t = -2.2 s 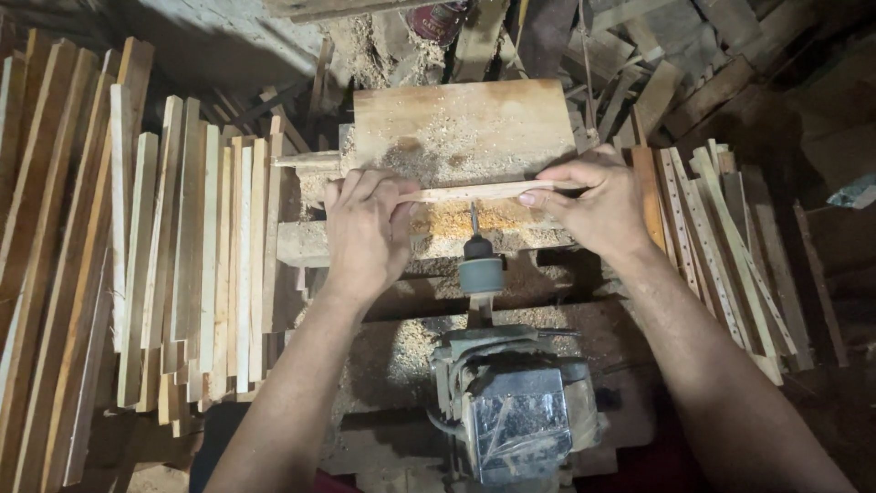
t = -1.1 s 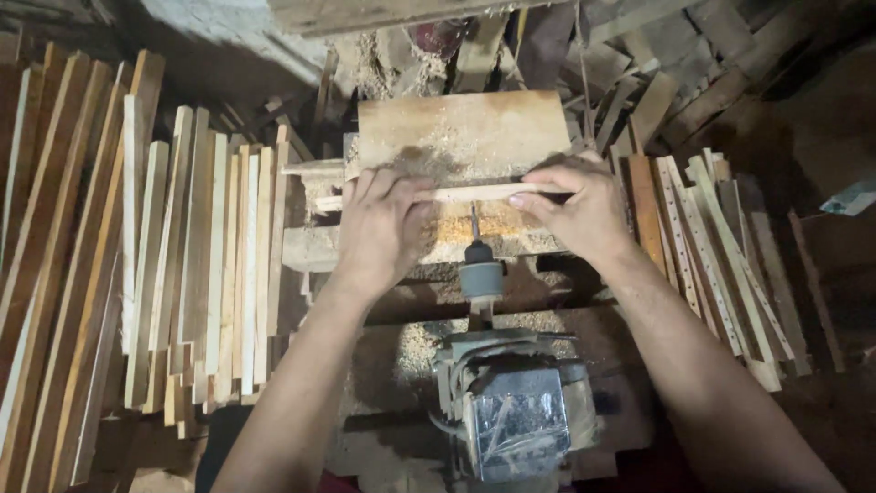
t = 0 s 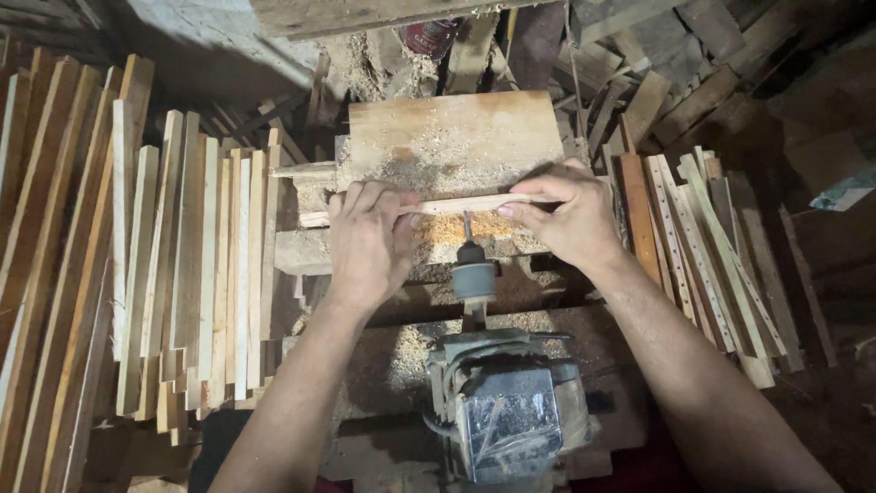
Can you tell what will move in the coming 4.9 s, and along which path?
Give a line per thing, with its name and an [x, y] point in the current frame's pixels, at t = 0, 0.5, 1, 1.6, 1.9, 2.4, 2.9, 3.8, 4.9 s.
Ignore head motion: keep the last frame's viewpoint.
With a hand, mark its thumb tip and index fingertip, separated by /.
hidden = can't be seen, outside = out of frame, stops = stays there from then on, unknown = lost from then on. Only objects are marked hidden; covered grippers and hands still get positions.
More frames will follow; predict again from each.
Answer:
pale pinkish wooden strip: [442, 207] [433, 193] [417, 203] [418, 207] [418, 207] [403, 197] [395, 205] [395, 212] [363, 215]
right hand: [503, 210]/[512, 194] [504, 198]/[514, 168] [500, 208]/[508, 190] [502, 214]/[511, 197] [505, 211]/[509, 196] [504, 203]/[506, 180] [498, 208]/[505, 190] [499, 215]/[502, 197] [489, 213]/[489, 199]

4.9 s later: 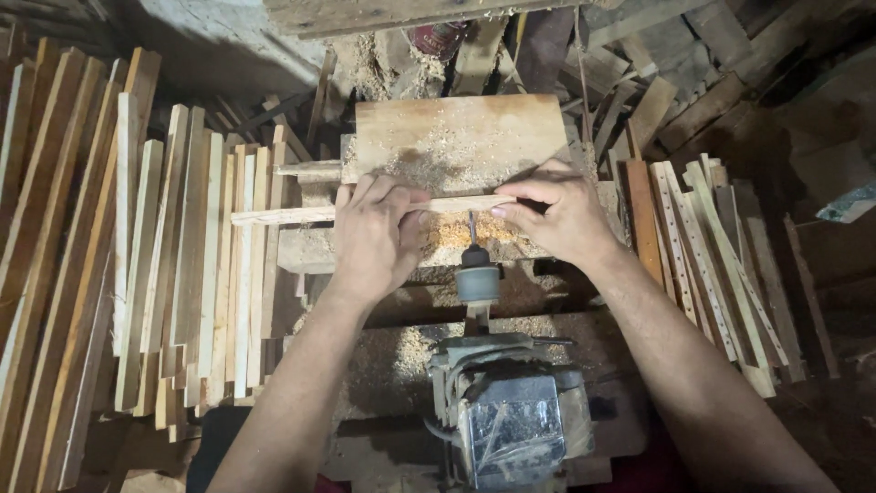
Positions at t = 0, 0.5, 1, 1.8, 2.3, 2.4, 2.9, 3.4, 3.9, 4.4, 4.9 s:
pale pinkish wooden strip: [375, 210] [377, 219] [357, 203] [354, 210] [357, 200] [368, 193] [650, 138] [729, 240] hidden hidden hidden
left hand: [420, 215]/[423, 205] [420, 221]/[427, 215] [431, 212]/[430, 195] [427, 208]/[433, 204] [418, 207]/[419, 201] [406, 198]/[404, 192] [663, 209]/[675, 173] [748, 335]/[720, 307] [807, 359]/[762, 305] [370, 325]/[356, 293] [202, 369]/[150, 379]
right hand: [500, 210]/[500, 197] [505, 222]/[503, 209] [495, 201]/[494, 186] [497, 211]/[496, 198] [497, 209]/[494, 190] [503, 198]/[500, 182] [715, 267]/[720, 250] [743, 324]/[745, 312] [752, 310]/[755, 299] [497, 279]/[483, 246] [213, 324]/[183, 301]

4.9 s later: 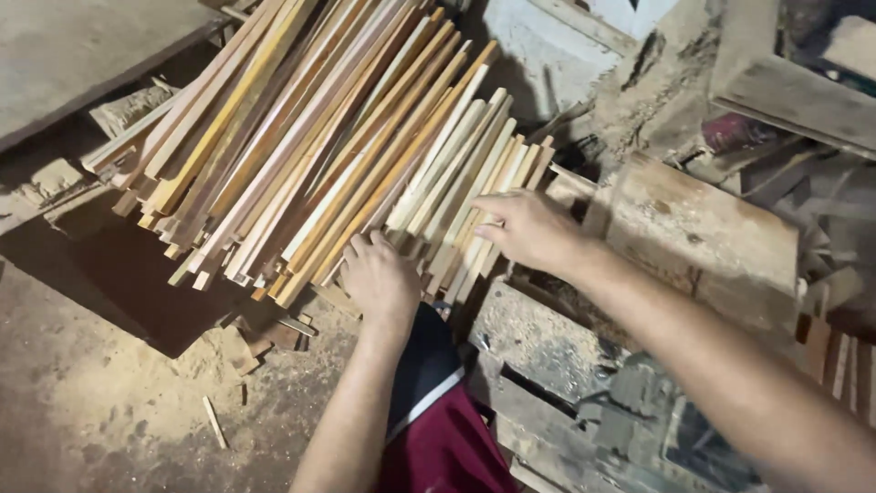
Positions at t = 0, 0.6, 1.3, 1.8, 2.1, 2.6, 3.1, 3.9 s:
pale yellowish wooden strip: [435, 171] [494, 117] [748, 279] [772, 302] [786, 303] [797, 308] [799, 312] [798, 320]
left hand: [411, 261]/[379, 246] [478, 255]/[461, 246] [661, 216]/[661, 186] [665, 263]/[675, 251] [676, 262]/[689, 252] [683, 262]/[692, 255] [688, 263]/[696, 259] [685, 270]/[696, 265]
right hand: [476, 232]/[466, 206] [472, 157]/[479, 157] [777, 314]/[781, 281] [752, 301]/[773, 284] [727, 283]/[744, 273] [733, 291]/[755, 282] [733, 290]/[752, 284] [730, 303]/[750, 297]

